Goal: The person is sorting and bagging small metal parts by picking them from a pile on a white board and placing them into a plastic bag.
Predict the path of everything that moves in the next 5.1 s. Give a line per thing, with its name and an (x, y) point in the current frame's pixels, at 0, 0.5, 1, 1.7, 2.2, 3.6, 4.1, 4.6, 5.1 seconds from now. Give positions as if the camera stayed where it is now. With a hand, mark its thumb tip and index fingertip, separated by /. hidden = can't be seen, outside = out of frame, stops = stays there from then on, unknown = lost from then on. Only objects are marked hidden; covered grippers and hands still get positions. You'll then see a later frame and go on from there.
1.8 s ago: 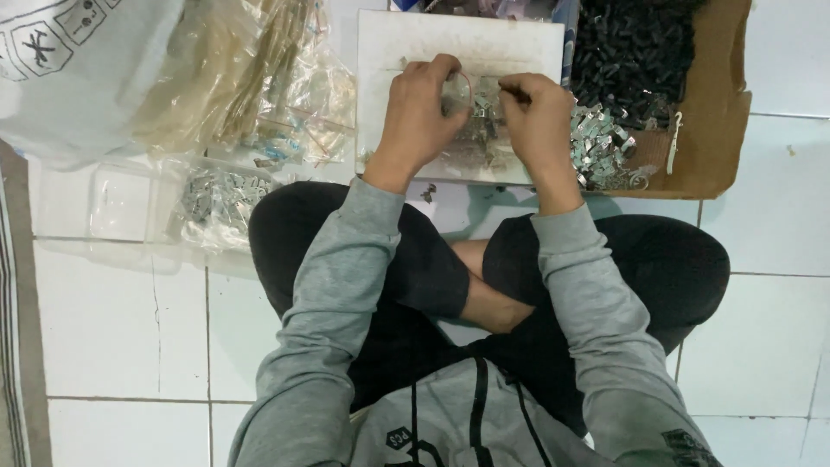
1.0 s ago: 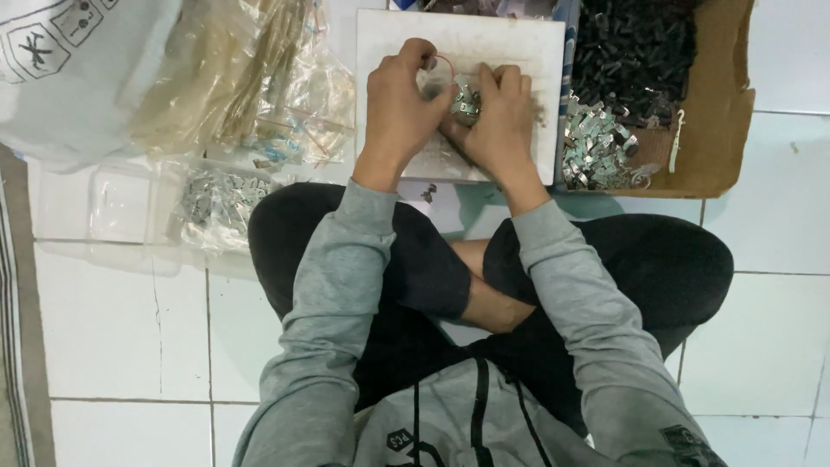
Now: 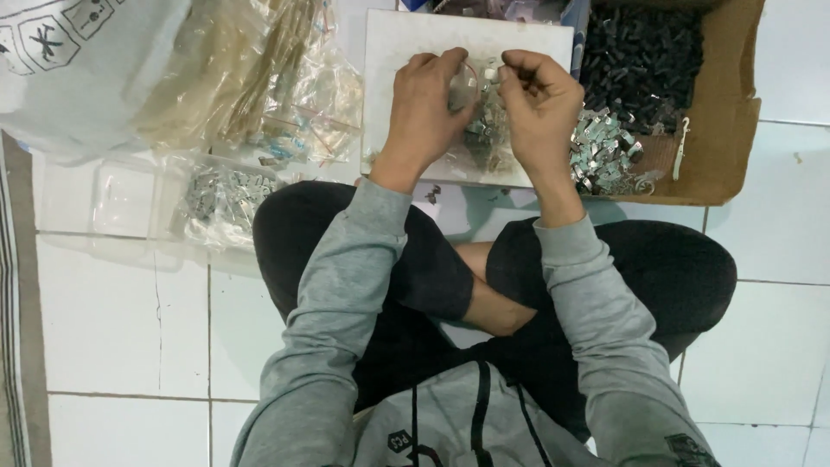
small clear zip bag with red seal: (463, 87) (426, 57) (440, 77) (455, 85) (460, 89) (460, 92) (450, 78) (457, 88) (465, 94)
left hand: (468, 107)/(465, 55) (441, 74)/(420, 26) (447, 88)/(436, 46) (458, 100)/(454, 54) (465, 108)/(464, 58) (466, 103)/(471, 53) (459, 95)/(446, 40) (460, 102)/(458, 59) (469, 106)/(466, 72)
right hand: (503, 75)/(504, 57) (468, 109)/(465, 69) (492, 116)/(483, 81) (484, 125)/(490, 96) (481, 114)/(490, 110) (499, 81)/(501, 60) (494, 146)/(496, 132) (492, 137)/(496, 118) (495, 110)/(500, 104)

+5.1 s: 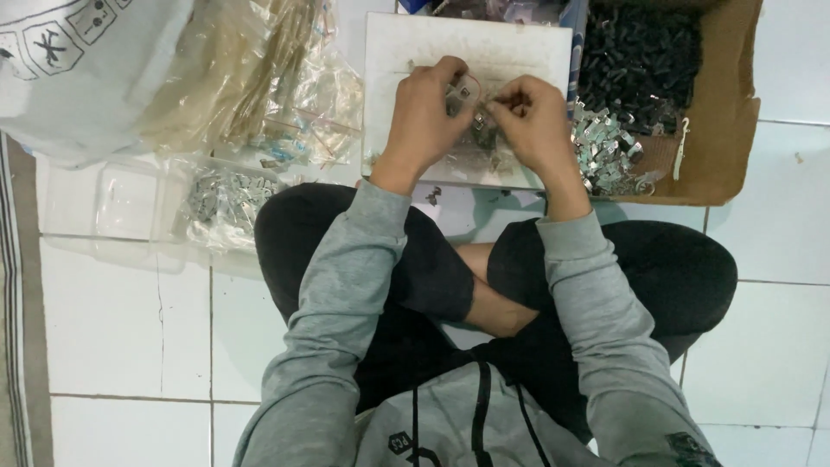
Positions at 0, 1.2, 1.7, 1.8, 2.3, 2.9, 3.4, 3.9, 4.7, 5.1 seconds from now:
small clear zip bag with red seal: (463, 95) (451, 86) (461, 94) (462, 91) (442, 71) (450, 82) (459, 84) (450, 82) stops
small silver metal clip: hidden hidden (499, 72) (476, 77) hidden hidden hidden hidden hidden hidden
left hand: (467, 107)/(464, 73) (460, 100)/(452, 63) (464, 109)/(463, 70) (467, 104)/(466, 67) (453, 87)/(441, 44) (455, 98)/(454, 56) (465, 103)/(462, 58) (457, 94)/(450, 51) stops
right hand: (493, 110)/(498, 105) (477, 123)/(478, 114) (494, 86)/(500, 75) (482, 90)/(484, 73) (455, 116)/(476, 85) (486, 106)/(483, 90) (499, 69)/(497, 51) (486, 125)/(485, 117) (512, 84)/(512, 77) (489, 147)/(498, 145)

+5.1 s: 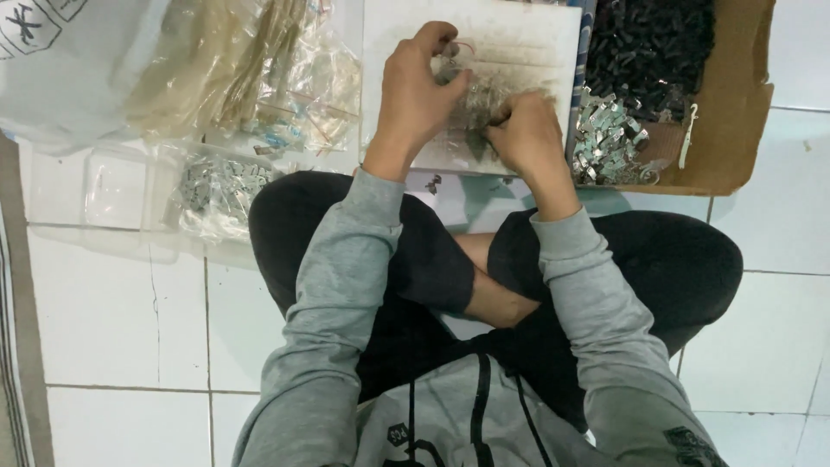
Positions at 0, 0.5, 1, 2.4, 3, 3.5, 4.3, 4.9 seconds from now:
small clear zip bag with red seal: (451, 62) (444, 61) (453, 74) (472, 74) (472, 81) (476, 91) (472, 78) (467, 79)
left hand: (464, 79)/(453, 33) (453, 78)/(445, 28) (458, 87)/(458, 39) (471, 83)/(475, 44) (480, 74)/(469, 42) (472, 80)/(480, 65) (445, 85)/(455, 74) (441, 78)/(446, 64)
right hand: (492, 135)/(502, 134) (470, 97)/(469, 82) (492, 90)/(492, 85) (498, 66)/(496, 57) (497, 80)/(497, 69) (487, 89)/(481, 76) (501, 84)/(503, 48) (465, 100)/(499, 44)

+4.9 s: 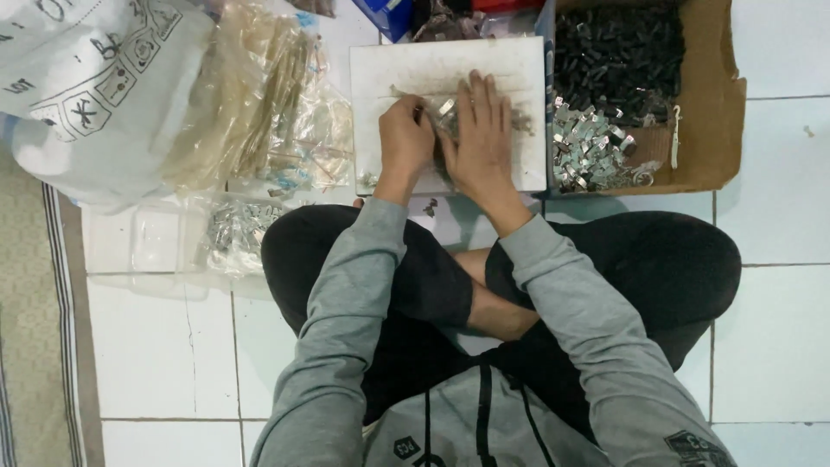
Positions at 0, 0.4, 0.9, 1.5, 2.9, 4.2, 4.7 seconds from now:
small clear zip bag with red seal: (441, 114) (436, 116) (445, 104) (469, 103) (201, 205) hidden hidden
left hand: (419, 116)/(424, 105) (418, 119)/(421, 105) (430, 111)/(426, 84) (454, 90)/(459, 94) (191, 222)/(202, 201) (505, 174)/(511, 155) (524, 149)/(538, 128)
right hand: (440, 132)/(462, 82) (428, 148)/(451, 92) (455, 128)/(465, 81) (467, 115)/(476, 90) (446, 125)/(450, 106) (581, 154)/(581, 135) (620, 150)/(631, 135)

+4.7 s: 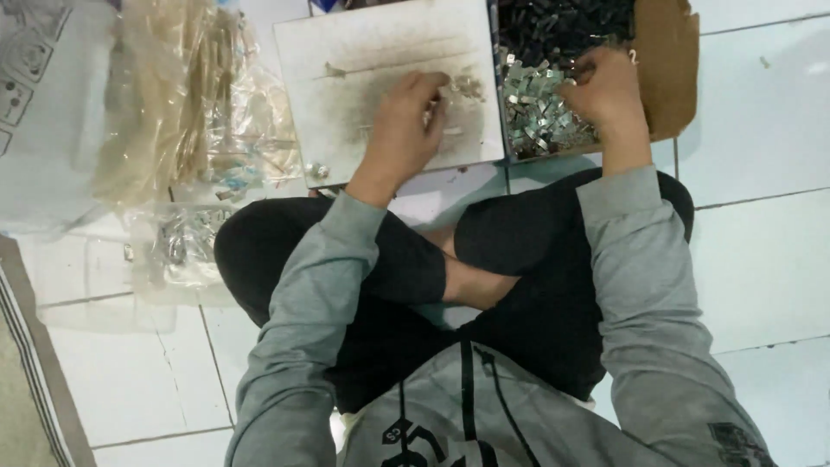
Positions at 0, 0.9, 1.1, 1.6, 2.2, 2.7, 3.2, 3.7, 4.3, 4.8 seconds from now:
handful of silver metal clips: hidden (517, 93) (521, 91) (509, 82) (401, 78) (403, 86) (397, 73) (408, 85) stops
left hand: (440, 107)/(449, 82) (517, 88)/(515, 107) (517, 85)/(514, 105) (517, 96)/(514, 86) (380, 90)/(387, 67) (395, 129)/(377, 63) (409, 71)/(408, 43) (549, 90)/(547, 91) (537, 94)/(535, 96) (533, 100)/(542, 99)
right hand: (568, 92)/(577, 72) (542, 102)/(533, 109) (547, 111)/(543, 117) (536, 100)/(537, 87) (414, 98)/(405, 77) (411, 100)/(407, 61) (517, 56)/(524, 20) (580, 106)/(567, 92) (557, 89)/(554, 93) (571, 103)/(569, 96)

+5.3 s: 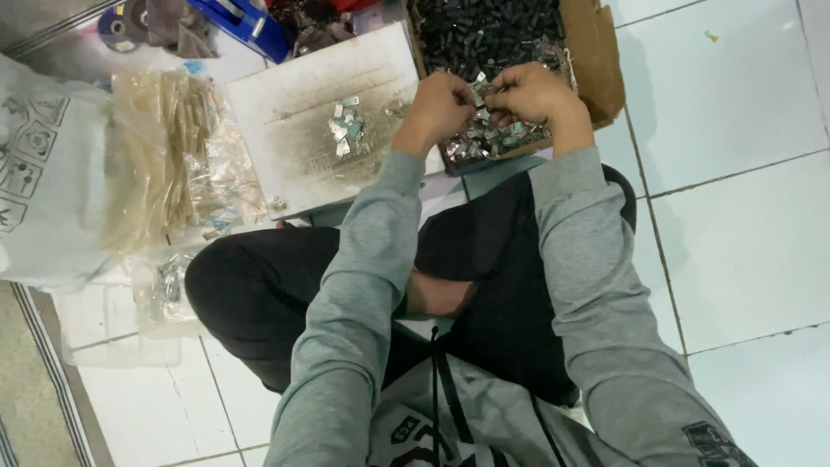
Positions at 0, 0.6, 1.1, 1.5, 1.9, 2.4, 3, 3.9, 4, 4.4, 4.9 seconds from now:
handful of silver metal clips: (479, 96) (356, 118) (364, 116) (360, 115) (358, 115) (358, 115) (358, 115) hidden hidden hidden hidden
handful of silver metal clips: hidden hidden hidden hidden hidden (505, 79) (504, 79) (352, 120) (354, 123) (345, 120) (342, 123)
left hand: (465, 113)/(470, 112) (328, 135)/(328, 133) (326, 158)/(317, 122) (334, 143)/(324, 113) (461, 116)/(475, 91) (488, 92)/(490, 94) (497, 87)/(496, 91) (342, 121)/(347, 109) (341, 123)/(344, 105) (340, 142)/(341, 124) (252, 142)/(235, 139)
right hand: (492, 102)/(490, 102) (360, 129)/(356, 123) (372, 127)/(353, 85) (368, 114)/(346, 94) (530, 101)/(528, 78) (518, 88)/(515, 92) (524, 100)/(505, 90) (368, 147)/(351, 98) (364, 147)/(350, 101) (363, 139)/(344, 109) (361, 127)/(358, 106)

